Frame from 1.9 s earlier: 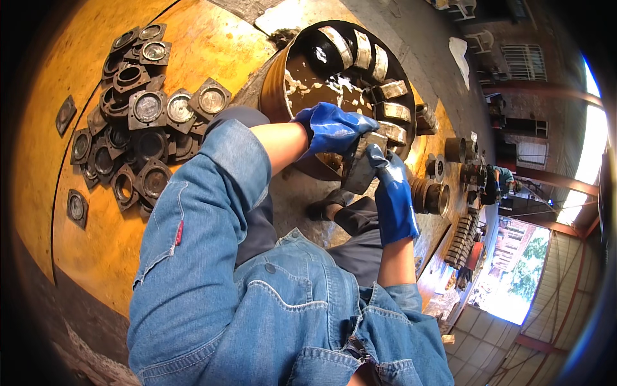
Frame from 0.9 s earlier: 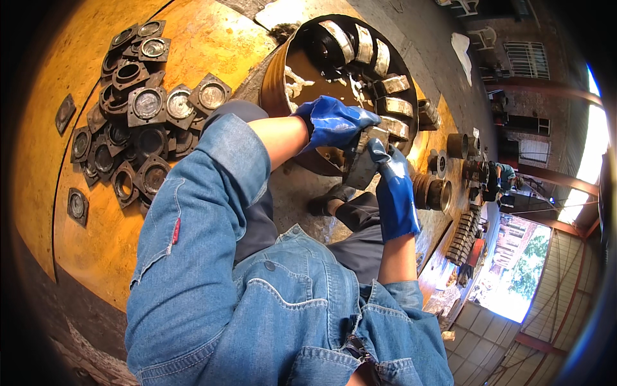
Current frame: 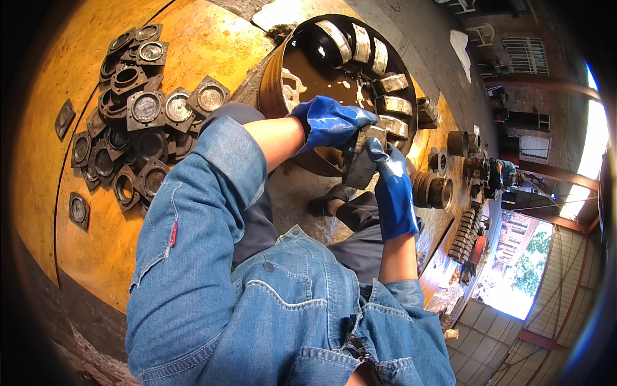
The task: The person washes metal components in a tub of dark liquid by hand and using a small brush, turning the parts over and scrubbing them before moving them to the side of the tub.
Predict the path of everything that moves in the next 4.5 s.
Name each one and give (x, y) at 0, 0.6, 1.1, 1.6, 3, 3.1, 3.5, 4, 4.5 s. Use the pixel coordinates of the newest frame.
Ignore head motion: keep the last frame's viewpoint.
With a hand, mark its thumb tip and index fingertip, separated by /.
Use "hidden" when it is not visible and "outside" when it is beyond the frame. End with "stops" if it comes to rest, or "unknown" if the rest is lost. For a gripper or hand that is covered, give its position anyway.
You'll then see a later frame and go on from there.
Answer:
left hand: (367, 141)/(378, 126) (367, 146)/(380, 131) (362, 139)/(374, 120) (359, 135)/(378, 120) (359, 135)/(374, 120) (358, 133)/(374, 119) (362, 130)/(376, 120) (365, 132)/(375, 125) (366, 125)/(377, 119)

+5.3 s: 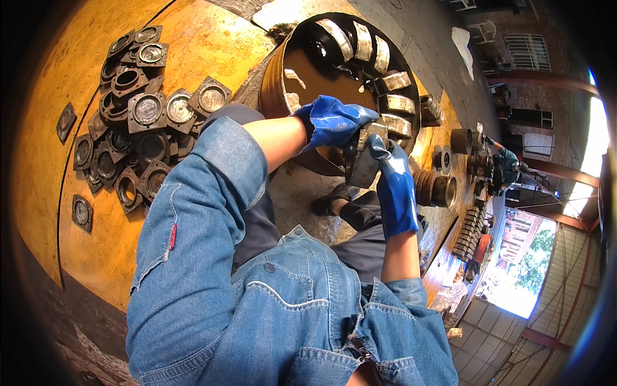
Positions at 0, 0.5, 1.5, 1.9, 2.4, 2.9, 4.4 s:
square metal bearing block: (365, 155) (366, 156) (334, 135) (308, 78) (292, 67) (408, 95) (443, 122)
left hand: (365, 127)/(376, 121) (362, 136)/(377, 120) (352, 131)/(362, 122) (346, 85)/(341, 101) (338, 71)/(320, 83) (464, 179)/(453, 164) (318, 44)/(308, 40)
right hand: (379, 138)/(374, 137) (379, 140)/(375, 137) (356, 139)/(361, 131) (369, 147)/(370, 135) (392, 153)/(373, 145) (458, 197)/(452, 184) (341, 147)/(346, 142)

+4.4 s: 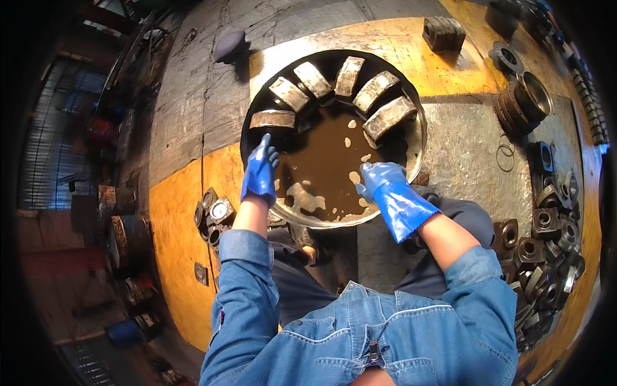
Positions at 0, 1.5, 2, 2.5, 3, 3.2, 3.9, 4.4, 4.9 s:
square metal bearing block: (273, 123) (305, 168) (327, 174) (327, 174) (327, 163) (320, 158) (306, 178) (299, 175) (297, 175)
thin metal scraper rod: hidden hidden (360, 172) (340, 171) (348, 138) (348, 147) (332, 166) (333, 171) (333, 175)
left hand: (263, 141)/(265, 136) (286, 145)/(293, 156) (296, 173)/(297, 172) (306, 166)/(315, 168) (326, 170)/(297, 164) (321, 168)/(304, 166) (306, 181)/(293, 179) stops
right hand: (362, 186)/(370, 172) (382, 215)/(380, 207) (382, 161)/(381, 163) (364, 181)/(367, 161) (367, 158)/(371, 162) (369, 173)/(368, 169) (356, 187)/(355, 173) (357, 181)/(355, 176) (360, 191)/(359, 187)

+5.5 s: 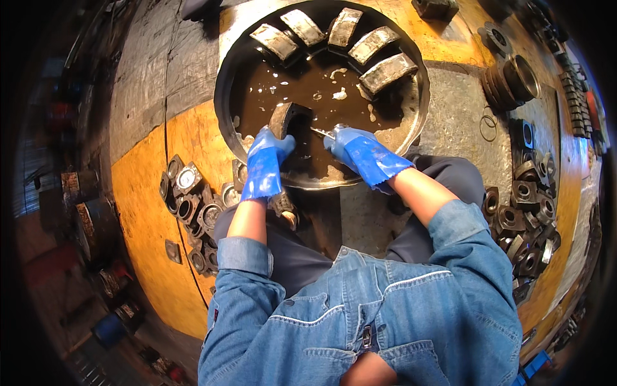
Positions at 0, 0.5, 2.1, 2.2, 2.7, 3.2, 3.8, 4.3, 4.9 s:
square metal bearing block: (290, 126) (299, 120) (293, 127) (292, 128) (289, 132) (277, 133) (276, 132) (273, 133) (279, 129)
thin metal scraper rod: (323, 133) (333, 131) (328, 145) (326, 145) hidden hidden hidden hidden hidden
small red-handled brush: hidden hidden hidden hidden hidden hidden (384, 114) (306, 117) (308, 101)
left hand: (289, 137)/(271, 133) (298, 133)/(275, 127) (285, 117)/(277, 132) (286, 117)/(277, 130) (281, 116)/(288, 121) (273, 122)/(282, 132) (261, 116)/(272, 130) (257, 116)/(266, 126) (258, 119)/(267, 124)
right hand: (335, 144)/(337, 143) (351, 149)/(356, 147) (354, 160)/(352, 156) (354, 158)/(353, 155) (386, 166)/(386, 161) (396, 91)/(391, 94) (378, 104)/(369, 108) (293, 124)/(291, 121) (300, 105)/(299, 103)

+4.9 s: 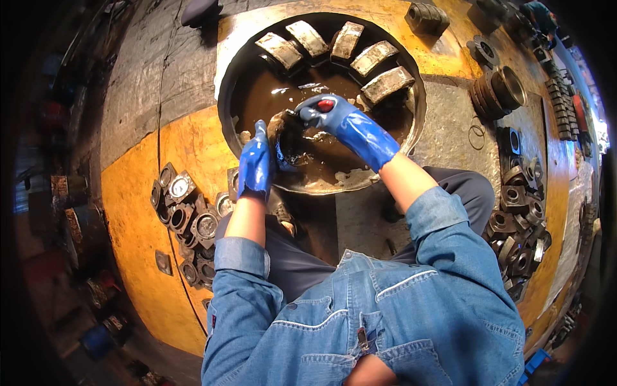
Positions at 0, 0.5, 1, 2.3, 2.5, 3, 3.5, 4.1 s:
square metal bearing block: (284, 138) (288, 140) (287, 139) (289, 138) (280, 140) (275, 148) (281, 141) (278, 147)
small red-handled brush: (309, 112) (352, 119) (313, 152) (313, 136) (302, 133) (282, 145) (283, 137) (291, 147)
left hand: (259, 128)/(266, 134) (262, 126)/(266, 139) (267, 127)/(266, 130) (265, 133)/(265, 132) (254, 148)/(258, 127) (256, 148)/(261, 131) (268, 126)/(279, 135) (261, 131)/(271, 137)
right hand: (301, 115)/(300, 114) (343, 108)/(337, 107) (303, 152)/(301, 155) (325, 133)/(319, 129) (318, 128)/(310, 125) (292, 150)/(293, 148) (291, 160)/(290, 152) (296, 151)/(297, 135)

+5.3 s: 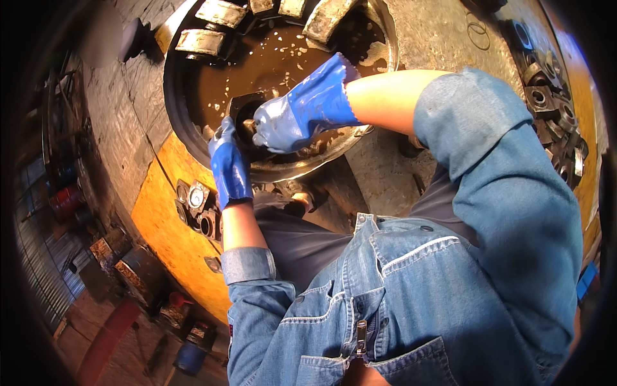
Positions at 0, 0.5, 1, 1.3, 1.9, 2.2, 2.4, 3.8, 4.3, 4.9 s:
small red-handled brush: (253, 126) (256, 136) (269, 110) (266, 110) (253, 119) (248, 124) hidden (247, 112) (248, 119) (263, 101)
right hand: (272, 145)/(276, 135) (270, 140)/(271, 136) (286, 92)/(273, 99) (264, 102)/(260, 105) (280, 133)/(274, 129) (269, 147)/(265, 141) (273, 138)/(269, 131) (260, 134)/(256, 128) (264, 142)/(264, 135) (257, 122)/(256, 117)

